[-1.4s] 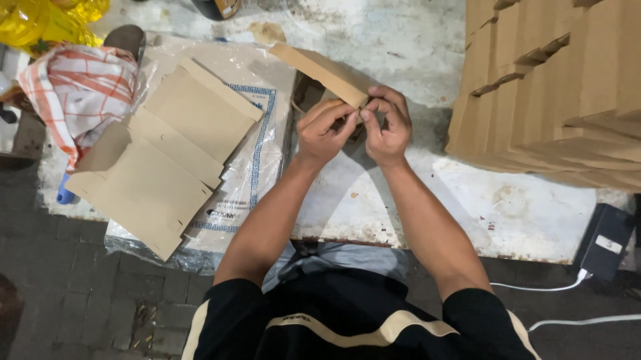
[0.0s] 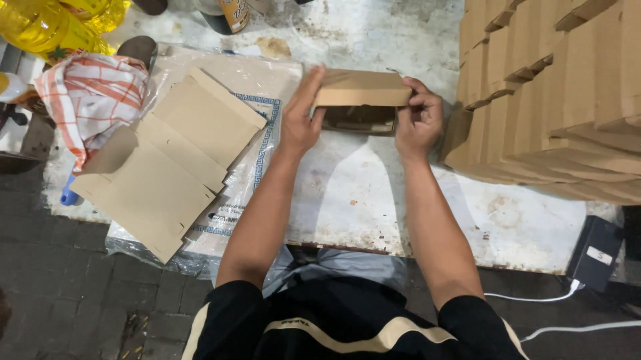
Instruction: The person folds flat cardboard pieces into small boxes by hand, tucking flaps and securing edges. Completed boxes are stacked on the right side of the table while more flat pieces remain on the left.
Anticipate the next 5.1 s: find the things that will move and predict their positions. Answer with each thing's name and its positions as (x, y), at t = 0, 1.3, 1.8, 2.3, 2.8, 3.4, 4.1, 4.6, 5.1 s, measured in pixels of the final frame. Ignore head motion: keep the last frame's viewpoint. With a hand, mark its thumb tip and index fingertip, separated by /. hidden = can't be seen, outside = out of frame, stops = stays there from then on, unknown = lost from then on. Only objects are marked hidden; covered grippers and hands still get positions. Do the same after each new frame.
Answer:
folded brown cardboard box: (361, 98) (370, 79) (375, 80) (370, 76) (357, 85) (358, 90) (375, 69) (408, 86) (460, 20)
left hand: (322, 101)/(318, 72) (357, 115)/(357, 117) (356, 114)/(358, 117) (362, 116)/(366, 114) (349, 110)/(349, 110) (325, 103)/(329, 86) (362, 123)/(358, 108) (348, 105)/(328, 79) (368, 38)/(406, 23)
right hand: (405, 97)/(415, 104) (370, 114)/(371, 116) (365, 116)/(371, 114) (367, 113)/(374, 108) (379, 115)/(377, 108) (382, 108)/(404, 83) (381, 124)/(381, 77) (385, 103)/(384, 91) (324, 158)/(338, 162)

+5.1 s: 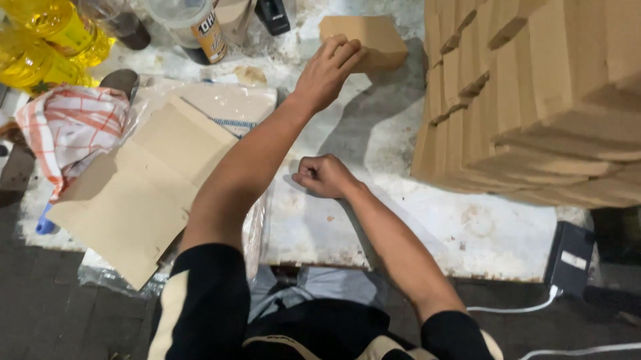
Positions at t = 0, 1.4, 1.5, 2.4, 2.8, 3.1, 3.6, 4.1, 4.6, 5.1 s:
folded brown cardboard box: (365, 43) (315, 72) (315, 72) (315, 72) (315, 72) (315, 72) (315, 72) hidden hidden hidden
die-cut cardboard box blank: (145, 188) (140, 172) (136, 183) (135, 194) (108, 187) (134, 162) (263, 141) (312, 110) (298, 98) (286, 103)
left hand: (331, 63)/(362, 49) (213, 181)/(193, 171) (190, 180)/(185, 189) (162, 182)/(155, 190) (118, 179)/(129, 180) (131, 164)/(133, 159) (313, 119)/(306, 120) (328, 173)/(325, 174) (317, 143)/(319, 144) (321, 147)/(321, 136)
right hand: (295, 176)/(309, 179) (314, 148)/(324, 156) (309, 153)/(319, 160) (309, 158)/(311, 160) (308, 160)/(311, 161) (307, 161)/(310, 163) (342, 163)/(313, 132) (346, 122)/(349, 114) (335, 151)/(341, 125) (329, 140)/(341, 108)

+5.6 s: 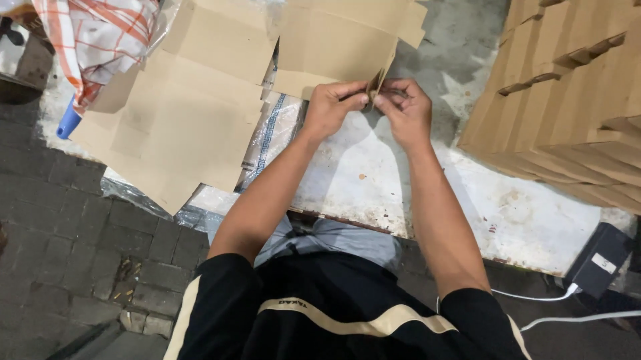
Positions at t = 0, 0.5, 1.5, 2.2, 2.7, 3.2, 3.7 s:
die-cut cardboard box blank: (344, 42) (348, 51) (380, 58) (374, 32) (376, 31) (375, 36) (371, 38)
left hand: (370, 96)/(370, 80) (363, 92)/(366, 82) (330, 76)/(331, 63) (335, 84)/(328, 48) (353, 94)/(346, 72) (357, 98)/(352, 79) (359, 100)/(354, 83)
right hand: (376, 95)/(387, 80) (361, 110)/(372, 99) (421, 77)/(428, 80) (382, 95)/(383, 98) (375, 98)/(376, 89) (377, 94)/(375, 88) (373, 97)/(375, 88)

